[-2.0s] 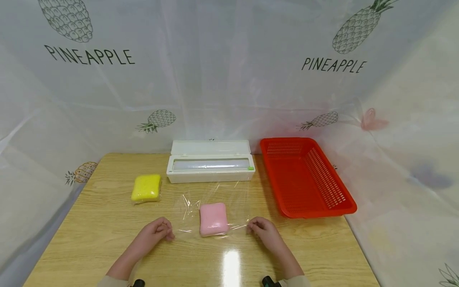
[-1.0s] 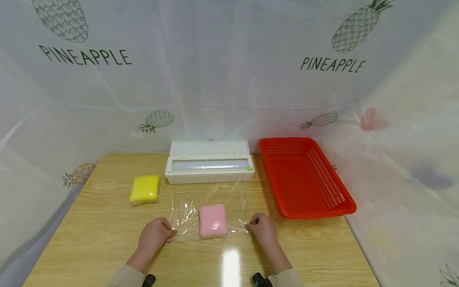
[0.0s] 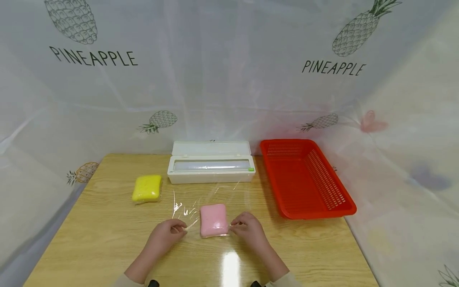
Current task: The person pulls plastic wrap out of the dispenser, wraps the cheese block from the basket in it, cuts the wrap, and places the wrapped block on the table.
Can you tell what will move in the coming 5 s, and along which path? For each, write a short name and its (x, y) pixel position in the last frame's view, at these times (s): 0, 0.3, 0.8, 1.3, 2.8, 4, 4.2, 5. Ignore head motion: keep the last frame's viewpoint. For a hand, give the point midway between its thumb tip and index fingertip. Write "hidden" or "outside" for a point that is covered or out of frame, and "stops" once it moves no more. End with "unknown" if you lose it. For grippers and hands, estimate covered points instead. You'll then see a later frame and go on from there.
pink cheese block: (214, 220) (214, 220) (213, 218) (215, 213) (215, 197) (216, 190) (218, 189) (220, 185)
clear plastic wrap sheet: (212, 213) (212, 212) (211, 209) (214, 203) (213, 196) (213, 190) (214, 191) (217, 191)
left hand: (185, 234) (203, 237) (212, 237) (209, 221) (211, 197) (215, 188) (221, 186) (248, 172)
right hand: (231, 231) (220, 235) (218, 231) (217, 226) (216, 191) (231, 180) (245, 177) (251, 176)

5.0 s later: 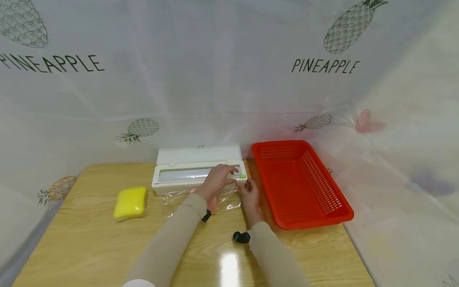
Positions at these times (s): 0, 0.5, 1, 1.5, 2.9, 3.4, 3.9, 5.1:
pink cheese block: (209, 203) (209, 203) (209, 203) (209, 203) (209, 203) (209, 203) (209, 203) (197, 204)
green cutter slider: (243, 176) (243, 176) (243, 177) (239, 177) (166, 181) (153, 182) stops
left hand: (238, 179) (244, 177) (245, 178) (239, 180) (164, 186) (151, 183) (163, 195) (193, 217)
right hand: (242, 182) (241, 182) (241, 182) (241, 182) (242, 183) (241, 184) (240, 184) (212, 213)

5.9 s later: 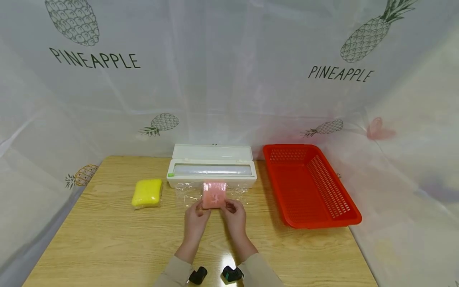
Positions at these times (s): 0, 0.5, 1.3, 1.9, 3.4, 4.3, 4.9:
pink cheese block: (214, 195) (214, 195) (219, 227) (218, 227) (218, 227) (218, 228) (220, 217)
clear plastic wrap sheet: (212, 195) (213, 195) (217, 226) (216, 228) (215, 228) (214, 227) (220, 220)
left hand: (206, 209) (207, 207) (204, 237) (172, 237) (205, 253) (217, 251) (208, 228)
right hand: (223, 206) (223, 205) (233, 239) (257, 234) (239, 218) (220, 221) (232, 220)

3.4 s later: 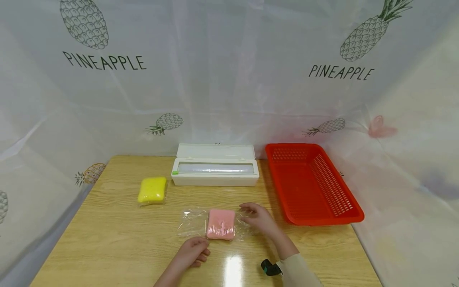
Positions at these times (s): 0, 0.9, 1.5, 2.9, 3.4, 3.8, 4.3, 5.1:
pink cheese block: (221, 224) (221, 224) (223, 214) (226, 218) stops
clear plastic wrap sheet: (218, 224) (217, 224) (223, 217) (226, 221) (226, 220) (226, 216) (226, 212) (226, 212)
left hand: (208, 248) (219, 246) (211, 223) (216, 249) (222, 258) (222, 244) (219, 225) (219, 223)
right hand: (241, 215) (223, 217) (234, 216) (237, 255) (236, 254) (236, 245) (235, 226) (235, 222)

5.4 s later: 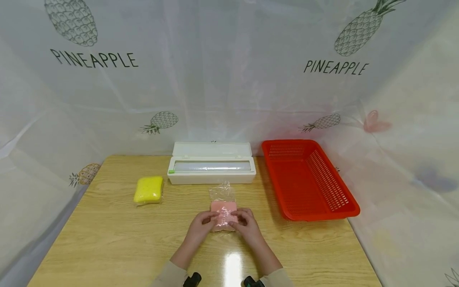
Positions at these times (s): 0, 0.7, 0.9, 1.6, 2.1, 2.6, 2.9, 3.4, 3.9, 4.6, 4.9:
clear plastic wrap sheet: (223, 210) (222, 210) (221, 209) (228, 215) (225, 223) (224, 226) (223, 226) (222, 226) (224, 212) stops
left hand: (219, 220) (220, 215) (217, 214) (212, 210) (213, 214) (208, 230) (209, 247) (210, 253) (210, 224) (212, 207) (214, 211)
right hand: (231, 222) (228, 219) (233, 216) (235, 214) (237, 213) (236, 231) (232, 249) (232, 252) (237, 224) (236, 208) (234, 210)

